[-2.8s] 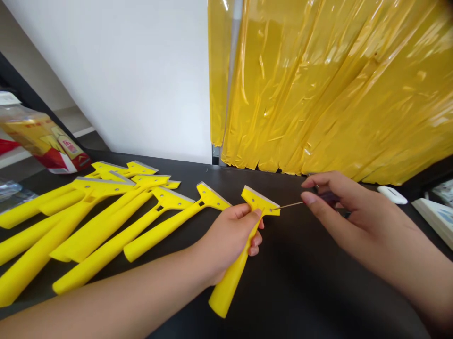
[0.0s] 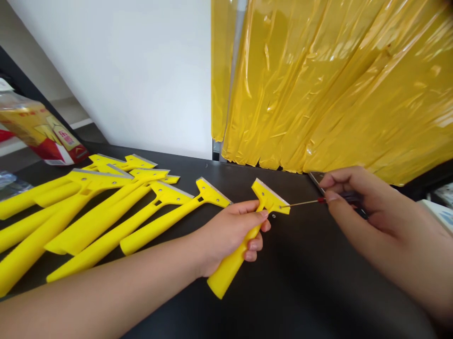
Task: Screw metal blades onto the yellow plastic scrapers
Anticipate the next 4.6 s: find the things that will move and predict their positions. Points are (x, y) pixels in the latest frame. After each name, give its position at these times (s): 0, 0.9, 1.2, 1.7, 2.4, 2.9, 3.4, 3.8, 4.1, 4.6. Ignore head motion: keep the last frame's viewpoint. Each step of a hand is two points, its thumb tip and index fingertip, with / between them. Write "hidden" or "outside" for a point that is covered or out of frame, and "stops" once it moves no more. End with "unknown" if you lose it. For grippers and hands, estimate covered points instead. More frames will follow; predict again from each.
yellow plastic scraper: (244, 243) (244, 245) (244, 246) (244, 248) (246, 248) (249, 248) (249, 251) stops
small screwdriver: (321, 200) (313, 200) (312, 201) (314, 201) (320, 207) (320, 199) (320, 201) (320, 202) (322, 209) (353, 198)
left hand: (275, 213)/(265, 218) (278, 219)/(271, 227) (277, 219)/(271, 226) (277, 218)/(272, 225) (281, 224)/(275, 229) (289, 228)/(283, 232) (290, 231)/(281, 236) (290, 231)/(280, 235) (290, 232)/(282, 237) (285, 229)/(277, 235)
right hand: (324, 198)/(322, 190) (323, 208)/(319, 198) (315, 204)/(312, 193) (319, 200)/(318, 188) (320, 210)/(312, 193) (323, 205)/(323, 188) unknown

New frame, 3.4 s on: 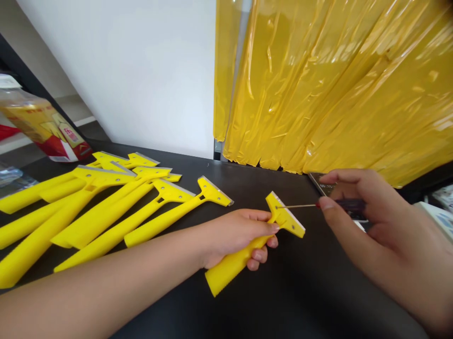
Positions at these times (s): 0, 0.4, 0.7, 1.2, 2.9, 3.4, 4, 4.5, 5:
yellow plastic scraper: (249, 248) (248, 249) (249, 248) (245, 247) (338, 296) (383, 292) outside stops
yellow plastic scraper: (178, 211) (178, 211) (178, 211) (178, 211) (178, 211) (196, 197) (208, 231) (199, 210) (199, 217)
small screwdriver: (319, 199) (318, 200) (320, 207) (351, 197) hidden hidden (333, 197) (248, 247) (260, 245)
left hand: (289, 229)/(280, 233) (289, 229)/(279, 232) (289, 230)/(281, 234) (284, 227)/(276, 233) outside/(359, 292) (195, 215)/(200, 194) (245, 196)/(232, 203) (224, 181)/(215, 191) (226, 186)/(217, 196)

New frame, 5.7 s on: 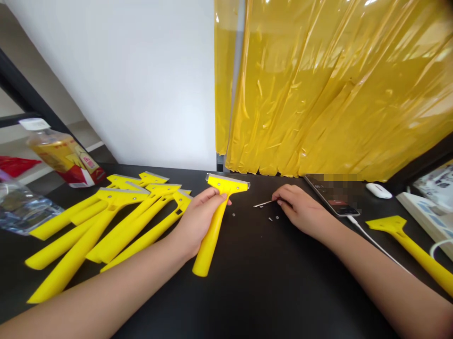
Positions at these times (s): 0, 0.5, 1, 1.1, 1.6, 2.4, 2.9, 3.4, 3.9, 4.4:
yellow plastic scraper: (216, 224) (258, 230) (267, 221) (266, 221) (263, 216) (268, 228) (263, 225) (257, 229) (252, 232) (252, 233)
small screwdriver: (273, 201) (283, 198) (285, 205) (287, 203) (294, 204) (288, 207) (288, 207) (296, 198) (312, 196) (308, 199)
left hand: (228, 195)/(229, 201) (259, 198)/(262, 198) (263, 192)/(266, 192) (264, 192)/(266, 193) (260, 187)/(264, 186) (269, 195)/(270, 196) (266, 195)/(269, 195) (264, 198)/(266, 199) (272, 204)/(268, 211) (273, 204)/(269, 212)
right hand: (281, 202)/(274, 203) (291, 199)/(284, 200) (293, 205)/(285, 208) (294, 204)/(286, 206) (301, 207)/(295, 207) (297, 211)/(291, 212) (298, 210)/(290, 210) (302, 202)/(295, 202) (309, 188)/(313, 195) (304, 197)/(309, 202)

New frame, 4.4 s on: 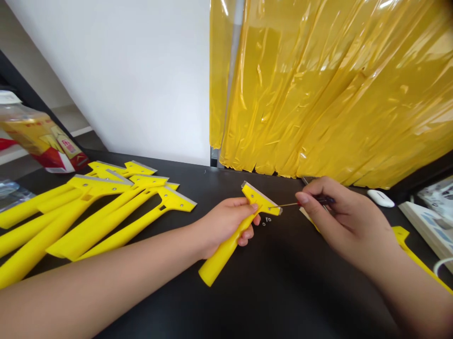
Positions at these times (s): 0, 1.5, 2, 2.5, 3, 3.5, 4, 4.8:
small screwdriver: (303, 202) (303, 208) (301, 208) (304, 204) (296, 272) (309, 260) (305, 203) (299, 204)
right hand: (299, 199)/(304, 205) (304, 207)/(299, 194) (301, 210)/(299, 204) (302, 206)/(303, 200) (287, 234)/(289, 221) (303, 265)/(309, 274) (307, 203)/(305, 198) (301, 207)/(298, 192)

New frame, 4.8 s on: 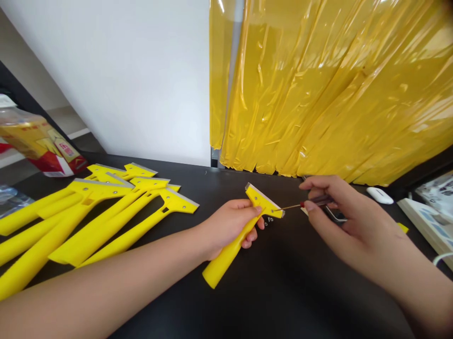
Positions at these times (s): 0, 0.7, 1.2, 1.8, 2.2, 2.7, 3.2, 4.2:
small screwdriver: (303, 204) (312, 201) (298, 204) (306, 205) (309, 201) (308, 204) (299, 212) (308, 215)
left hand: (267, 208)/(262, 219) (270, 209)/(265, 222) (271, 212)/(266, 227) (275, 220)/(266, 237) (273, 221)/(266, 234) (273, 219)/(267, 233) (275, 220)/(267, 235) (285, 227)/(267, 244)
right hand: (305, 207)/(302, 192) (314, 204)/(311, 193) (302, 206)/(298, 196) (309, 198)/(306, 195) (311, 191)/(308, 189) (311, 195)/(307, 194) (305, 214)/(296, 200) (308, 219)/(302, 203)

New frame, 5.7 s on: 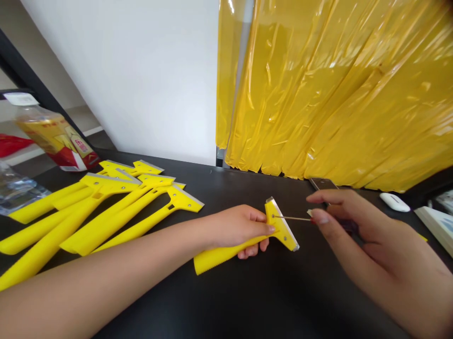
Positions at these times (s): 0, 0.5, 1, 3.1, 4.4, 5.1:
yellow plastic scraper: (241, 245) (241, 245) (239, 241) hidden outside outside
yellow plastic scraper: (144, 225) (144, 225) (144, 225) (160, 222) (222, 245) (224, 251)
small screwdriver: (313, 219) (313, 219) (348, 222) hidden (300, 205) (294, 220)
left hand: (287, 231)/(269, 246) (289, 228)/(270, 246) (282, 221)/(267, 238) (163, 230)/(168, 212) (250, 218)/(242, 223) (255, 222)/(248, 225)
right hand: (317, 219)/(311, 201) (314, 223)/(305, 205) (367, 189)/(355, 201) unknown

